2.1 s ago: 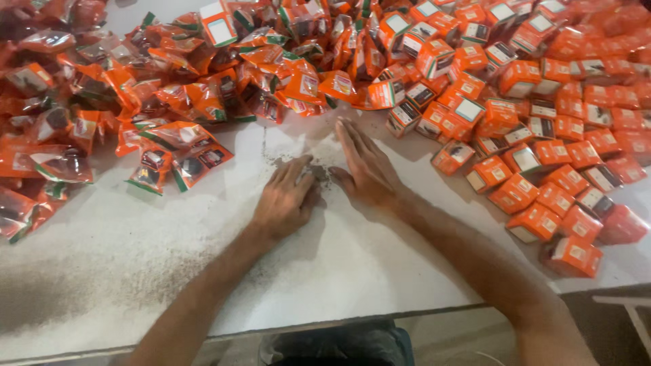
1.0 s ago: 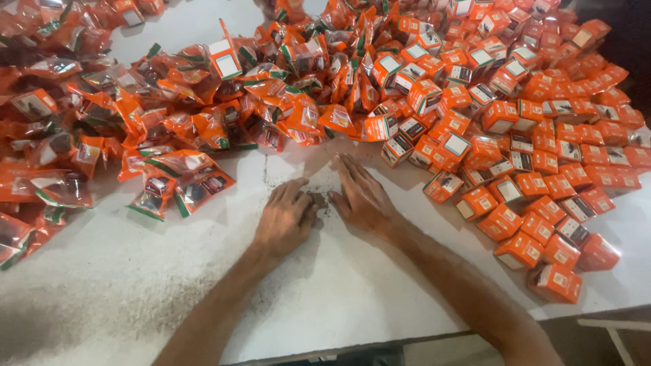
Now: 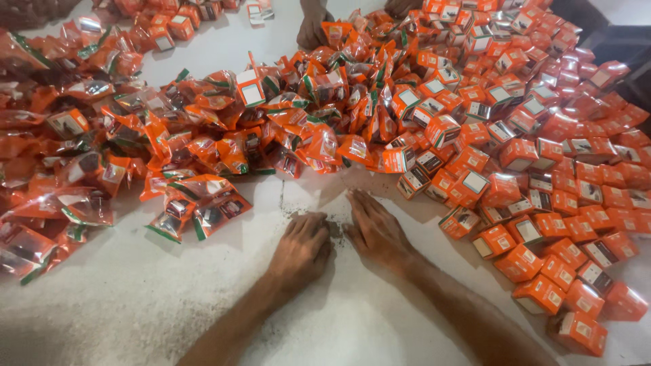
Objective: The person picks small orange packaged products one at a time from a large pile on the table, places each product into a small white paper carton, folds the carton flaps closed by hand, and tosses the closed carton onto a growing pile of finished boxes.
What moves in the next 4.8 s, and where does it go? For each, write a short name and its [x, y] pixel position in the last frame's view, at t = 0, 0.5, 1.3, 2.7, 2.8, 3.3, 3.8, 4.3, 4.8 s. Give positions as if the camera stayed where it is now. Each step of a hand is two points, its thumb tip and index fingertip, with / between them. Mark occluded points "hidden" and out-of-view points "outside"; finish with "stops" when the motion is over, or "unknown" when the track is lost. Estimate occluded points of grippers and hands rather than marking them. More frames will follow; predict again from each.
left hand: [327, 245]/[327, 233] [327, 263]/[324, 250] [324, 260]/[322, 245] [280, 158]/[270, 133] [259, 118]/[241, 88] [253, 92]/[228, 60] [257, 121]/[250, 102] [278, 206]/[269, 177] [243, 203]/[225, 166]
right hand: [347, 225]/[351, 193] [347, 236]/[353, 202] [343, 232]/[345, 202] [336, 232]/[339, 209] [336, 233]/[340, 210] [340, 232]/[343, 207] [340, 232]/[344, 206] [342, 229]/[343, 205] [342, 232]/[348, 192]

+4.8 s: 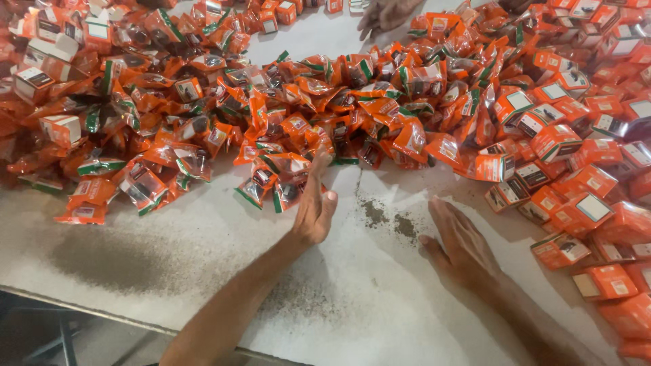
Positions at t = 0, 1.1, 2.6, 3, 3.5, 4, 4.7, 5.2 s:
orange plastic product pouch: [257, 184] [257, 184] [262, 189] [307, 138] [296, 167] [296, 167] [304, 155] [307, 154]
orange plastic product pouch: [290, 189] [290, 189] [298, 195] [336, 150] [336, 168] stops
left hand: [331, 193]/[319, 154] [311, 177]/[295, 143] [300, 203]/[248, 149] [357, 172]/[310, 138] [174, 150]/[135, 134] [1, 131]/outside [317, 148]/[302, 126] [320, 148]/[303, 128]

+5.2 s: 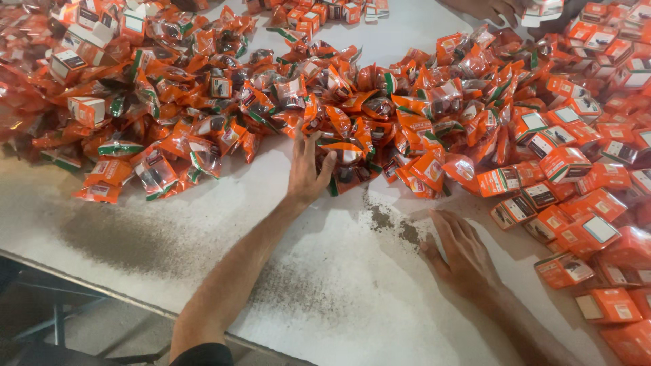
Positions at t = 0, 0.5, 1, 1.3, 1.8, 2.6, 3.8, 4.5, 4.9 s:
small orange carton: hidden hidden [234, 183] [234, 183] [234, 183] [418, 253] [416, 246] [412, 244] [414, 241]
orange plastic product pouch: hidden hidden hidden hidden [424, 173] [410, 172] [418, 256] [408, 245] hidden
orange plastic product pouch: [320, 158] [319, 159] [311, 144] [303, 119] [308, 133] stops
orange plastic product pouch: [350, 173] [349, 173] [352, 147] [343, 121] [338, 139] stops
left hand: [333, 153]/[318, 132] [341, 158]/[316, 127] [363, 169]/[352, 119] [357, 138]/[338, 91] [268, 175]/[225, 146] [415, 200]/[421, 182] [403, 258]/[413, 250] [411, 238]/[408, 227] [408, 237]/[412, 233]
right hand: [424, 244]/[435, 211] [424, 245]/[435, 211] [424, 246]/[434, 211] [425, 248]/[435, 213] [423, 246]/[434, 212] [408, 271]/[437, 224] [412, 268]/[423, 241] [408, 271]/[427, 238] [416, 269]/[420, 240]

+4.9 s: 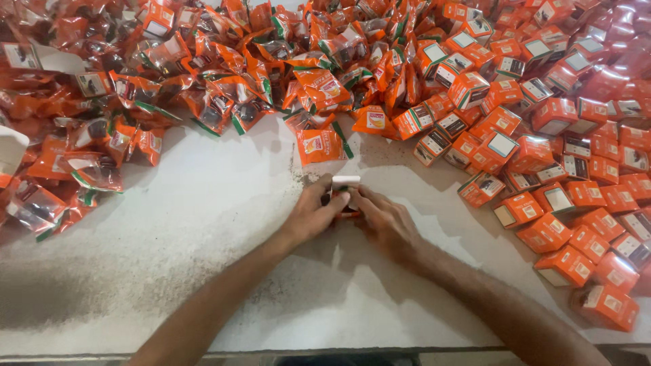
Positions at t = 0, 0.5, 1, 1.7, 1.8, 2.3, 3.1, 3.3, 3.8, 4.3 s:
small orange carton: [346, 196] [350, 203] [360, 201] [410, 171] [417, 167] stops
small orange carton: [9, 155] [9, 155] [9, 155] [9, 155] outside [339, 197] [353, 196] [360, 205] [350, 192] [344, 191]
orange plastic product pouch: [320, 144] [320, 144] [320, 144] [320, 144] [320, 144] [320, 144] [331, 182] [351, 196] [357, 197] [343, 195]
left hand: [342, 194]/[345, 188] [339, 200]/[347, 187] [347, 212]/[349, 204] [77, 133]/outside [30, 138]/outside [327, 187]/[322, 177] [324, 193]/[312, 182] [344, 208]/[343, 196] [355, 196]/[351, 183] [339, 186]/[333, 177]
right hand: [356, 222]/[352, 194] [354, 221]/[357, 200] [359, 216]/[370, 190] [369, 183]/[391, 143] [359, 192]/[373, 152] [349, 229]/[356, 172] [360, 215]/[356, 190] [359, 217]/[355, 190] [358, 218]/[360, 182] [356, 217]/[363, 179]

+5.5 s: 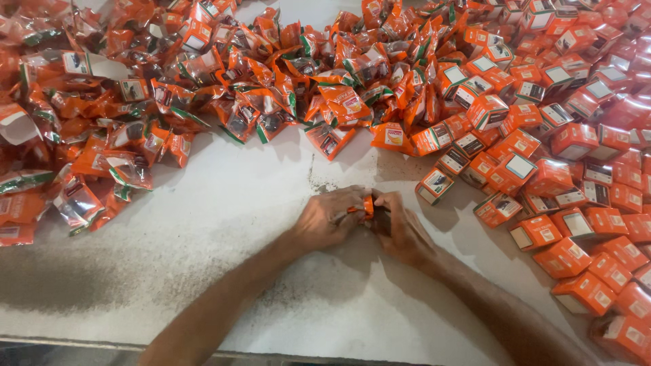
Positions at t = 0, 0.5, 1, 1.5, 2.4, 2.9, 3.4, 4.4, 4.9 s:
small orange carton: [369, 207] [375, 201] [486, 142] stops
small orange carton: hidden hidden hidden hidden [183, 23] [241, 72] [378, 200] [377, 208] [368, 206]
small orange carton: hidden hidden hidden hidden hidden [251, 121] [337, 215] [223, 170] [223, 170]
small orange carton: hidden hidden hidden hidden hidden [280, 96] [338, 176] [198, 142] [198, 142]
orange plastic product pouch: [330, 139] [330, 139] [330, 139] [330, 139] [330, 139] [330, 139] [330, 139] [328, 136] [333, 185]
left hand: [358, 217]/[362, 210] [359, 229]/[365, 207] [324, 174]/[320, 147] [207, 31]/outside [205, 26]/outside [254, 79]/[243, 59] [347, 178]/[340, 167] [337, 163]/[337, 127] [336, 200]/[328, 195]
right hand: [371, 227]/[383, 202] [384, 207]/[399, 168] [370, 226]/[375, 184] [372, 229]/[376, 190] [371, 235]/[373, 199] [364, 231]/[374, 186] [375, 225]/[378, 192] [385, 224]/[375, 195] [379, 226]/[381, 187]

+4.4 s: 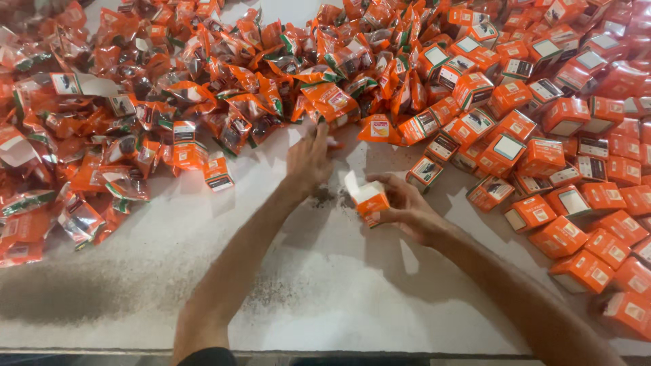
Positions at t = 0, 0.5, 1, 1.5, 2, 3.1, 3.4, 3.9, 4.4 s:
small orange carton: [369, 200] [361, 199] [368, 203] [365, 202] [356, 196] [354, 200] [357, 204] stops
orange plastic product pouch: [317, 132] [320, 181] [365, 206] hidden hidden hidden hidden hidden hidden
left hand: [329, 158]/[325, 122] [324, 196]/[315, 192] [359, 223]/[365, 194] [364, 201]/[363, 190] [357, 188]/[352, 183] [346, 193]/[350, 193] [351, 198]/[355, 189] [356, 216]/[356, 207] [348, 220]/[347, 208]
right hand: [378, 215]/[367, 187] [374, 218]/[372, 179] [368, 220]/[369, 189] [366, 219]/[362, 192] [360, 219]/[362, 183] [362, 221]/[356, 198] [361, 224]/[364, 206] [365, 224]/[374, 200] [364, 222]/[362, 186]

